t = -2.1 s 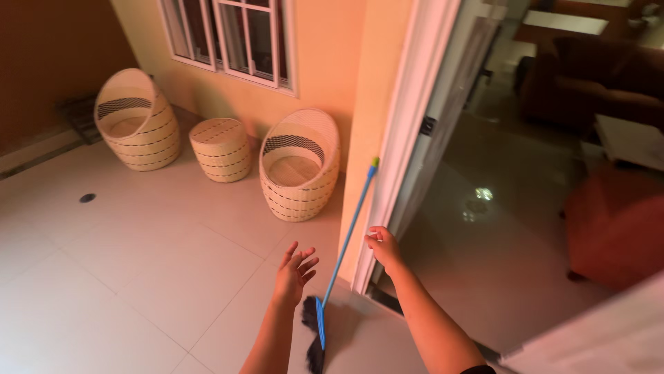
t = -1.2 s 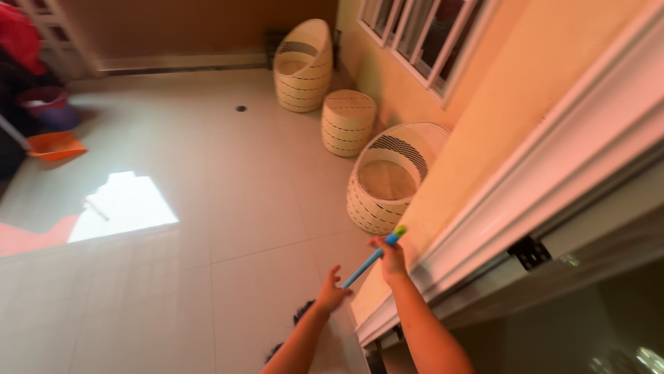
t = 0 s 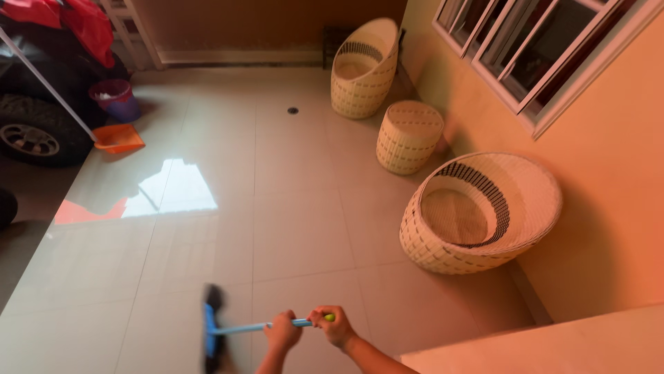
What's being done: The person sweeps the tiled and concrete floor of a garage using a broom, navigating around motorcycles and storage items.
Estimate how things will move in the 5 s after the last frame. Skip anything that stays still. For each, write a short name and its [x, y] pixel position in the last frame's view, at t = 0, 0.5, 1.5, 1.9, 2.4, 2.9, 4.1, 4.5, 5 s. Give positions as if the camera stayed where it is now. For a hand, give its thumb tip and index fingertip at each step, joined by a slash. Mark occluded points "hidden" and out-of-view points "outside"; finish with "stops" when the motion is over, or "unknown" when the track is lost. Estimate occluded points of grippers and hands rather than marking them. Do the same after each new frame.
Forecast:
blue broom with black bristles: [254, 327] [362, 233] [321, 170] [392, 131] [286, 140] [345, 79] [302, 37] [299, 38] [246, 63]
left hand: [304, 319]/[295, 318] [377, 258]/[372, 259] [355, 177]/[348, 180] [396, 154]/[395, 156] [314, 146]/[310, 145] [363, 97]/[362, 95] [317, 47]/[313, 44] [304, 56]/[300, 59] [267, 67]/[263, 69]
right hand: [314, 314]/[314, 324] [353, 242]/[359, 247] [363, 157]/[361, 162] [368, 131]/[372, 131] [318, 133]/[319, 133] [356, 70]/[357, 73] [309, 20]/[310, 22] [287, 36]/[291, 37] [270, 53]/[272, 53]

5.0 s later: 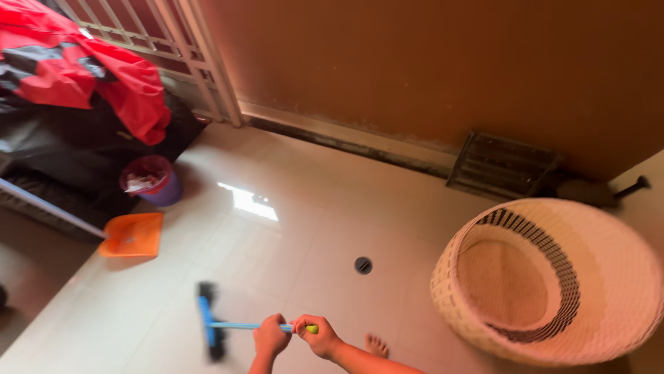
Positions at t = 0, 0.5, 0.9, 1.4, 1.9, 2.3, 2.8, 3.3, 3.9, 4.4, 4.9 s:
blue broom with black bristles: [246, 326] [422, 207] [418, 191] [305, 147] [316, 120] [402, 105] [356, 94] [254, 98] [229, 84] [203, 47] [215, 70]
left hand: [294, 322]/[287, 321] [449, 227]/[442, 225] [424, 214]/[421, 212] [325, 155]/[324, 155] [348, 138]/[345, 139] [412, 112]/[412, 118] [362, 107]/[359, 107] [277, 112]/[272, 108] [254, 96]/[252, 97] [225, 55]/[221, 53] [216, 71]/[211, 69]
right hand: [297, 326]/[300, 332] [439, 207]/[439, 213] [405, 193]/[409, 195] [323, 134]/[323, 139] [360, 113]/[358, 117] [384, 82]/[389, 88] [344, 71]/[349, 77] [281, 97]/[283, 103] [248, 77]/[250, 83] [215, 21]/[220, 25] [193, 34]/[202, 35]

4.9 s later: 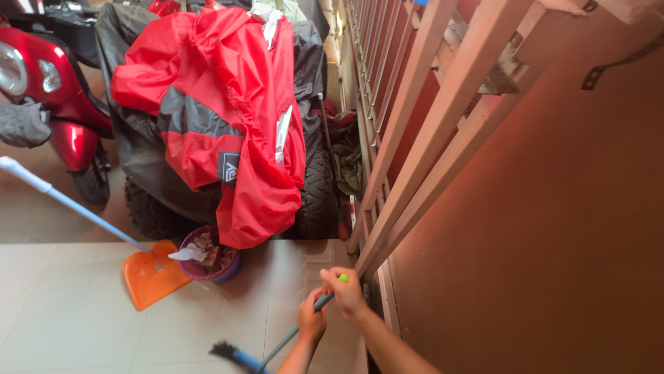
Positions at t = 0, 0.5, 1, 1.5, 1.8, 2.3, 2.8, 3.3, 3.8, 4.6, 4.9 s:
blue broom with black bristles: [288, 338] [309, 270] [297, 298] [291, 286] [276, 331] [240, 332] outside outside outside outside outside
left hand: [325, 302]/[324, 291] [332, 281]/[331, 278] [322, 272]/[321, 270] [325, 270]/[322, 264] [304, 287]/[303, 285] [262, 341]/[256, 340] outside outside [38, 303]/[36, 294] outside outside
right hand: [323, 271]/[331, 287] [311, 302]/[320, 306] [302, 255]/[311, 270] [310, 264]/[320, 276] [277, 269]/[291, 285] outside outside outside outside outside outside

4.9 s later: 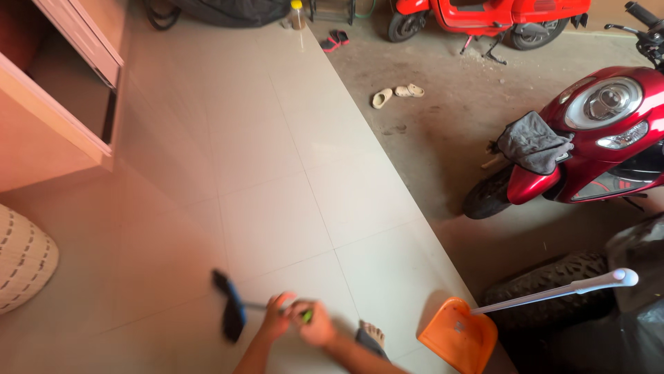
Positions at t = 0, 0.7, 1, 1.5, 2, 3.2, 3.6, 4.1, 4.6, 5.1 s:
blue broom with black bristles: [259, 308] [382, 187] [246, 199] [236, 163] [287, 108] [206, 70] [228, 48] [135, 52] [205, 25] [186, 10]
left hand: [297, 303]/[296, 290] [391, 214]/[388, 210] [275, 206]/[270, 206] [269, 163]/[270, 159] [295, 125]/[296, 125] [228, 76]/[227, 75] [237, 60]/[238, 60] [162, 55]/[156, 55] [223, 36]/[223, 39] [196, 27]/[201, 34]
right hand: [290, 315]/[292, 320] [352, 203]/[367, 207] [260, 191]/[266, 195] [260, 150]/[259, 156] [249, 119]/[256, 118] [205, 61]/[210, 67] [196, 52]/[201, 51] [154, 38]/[162, 43] [194, 16]/[198, 22] outside

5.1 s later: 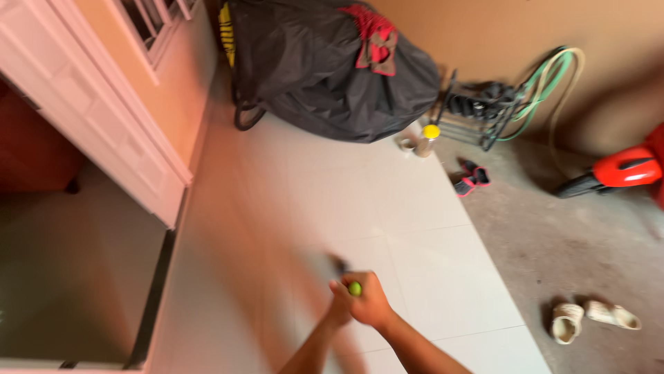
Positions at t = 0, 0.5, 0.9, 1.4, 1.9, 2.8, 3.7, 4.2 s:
blue broom with black bristles: [347, 278] [253, 306] [398, 213] [426, 178] [263, 215] [391, 119] [384, 96] [416, 86]
left hand: [350, 290]/[353, 293] [280, 292]/[276, 276] [428, 221]/[430, 214] [437, 195]/[434, 197] [285, 204]/[288, 202] [411, 131]/[412, 131] [403, 111]/[403, 113] [438, 101]/[437, 103]
right hand: [334, 285]/[349, 296] [278, 295]/[283, 302] [418, 217]/[415, 222] [413, 175]/[422, 184] [293, 199]/[292, 201] [405, 110]/[404, 117] [402, 74]/[399, 82] [449, 59]/[446, 66]

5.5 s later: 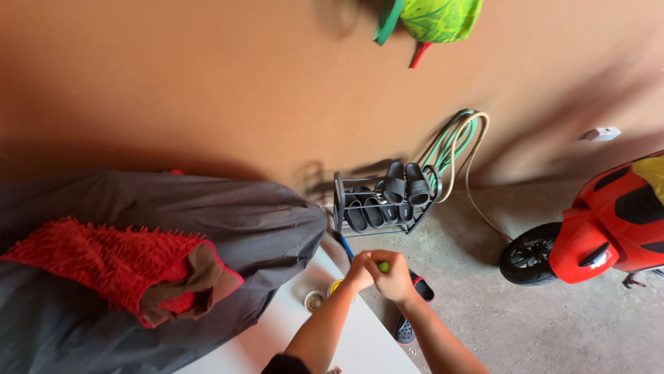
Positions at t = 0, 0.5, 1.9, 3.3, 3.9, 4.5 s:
blue broom with black bristles: [352, 258] [449, 328] outside [177, 254] hidden hidden
left hand: [382, 266]/[384, 262] [458, 330]/[457, 318] [399, 366]/[394, 357] [448, 312]/[437, 291] outside outside
right hand: [365, 261]/[368, 266] [448, 317]/[452, 328] outside [516, 326]/[511, 314] outside outside

